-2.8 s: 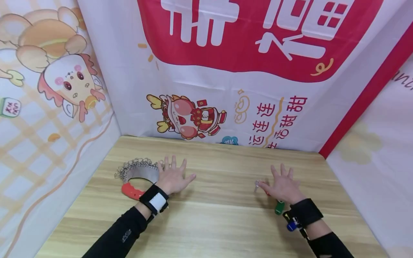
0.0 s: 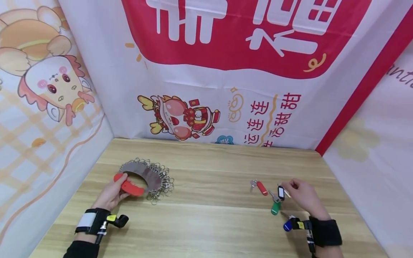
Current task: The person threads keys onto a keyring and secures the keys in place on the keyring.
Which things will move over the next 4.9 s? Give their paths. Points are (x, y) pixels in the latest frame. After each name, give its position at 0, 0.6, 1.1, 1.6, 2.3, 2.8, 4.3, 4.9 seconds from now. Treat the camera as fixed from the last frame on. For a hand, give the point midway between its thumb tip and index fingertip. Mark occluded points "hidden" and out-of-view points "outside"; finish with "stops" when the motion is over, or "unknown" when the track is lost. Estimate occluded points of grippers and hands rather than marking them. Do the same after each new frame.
metal keyring plate with red handle: (144, 178) (159, 176) (189, 192) (224, 205) (204, 214) (204, 214) (207, 217) (207, 219)
left hand: (126, 175) (142, 169) (173, 177) (210, 188) (189, 199) (175, 191) (212, 186) (210, 187)
right hand: (280, 186) (283, 184) (284, 184) (287, 185) (284, 184) (272, 184) (252, 179) (252, 181)

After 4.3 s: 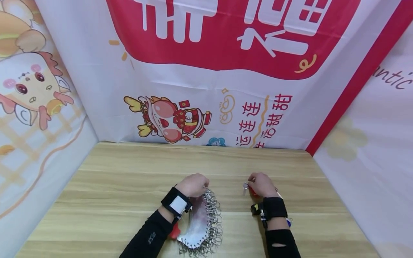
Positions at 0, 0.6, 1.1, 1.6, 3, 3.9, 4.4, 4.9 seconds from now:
key with red tag: (250, 190) (249, 191) (250, 191) (245, 183) hidden hidden hidden hidden
right hand: (245, 182) (245, 183) (246, 181) (243, 176) (226, 185) (204, 187) stops

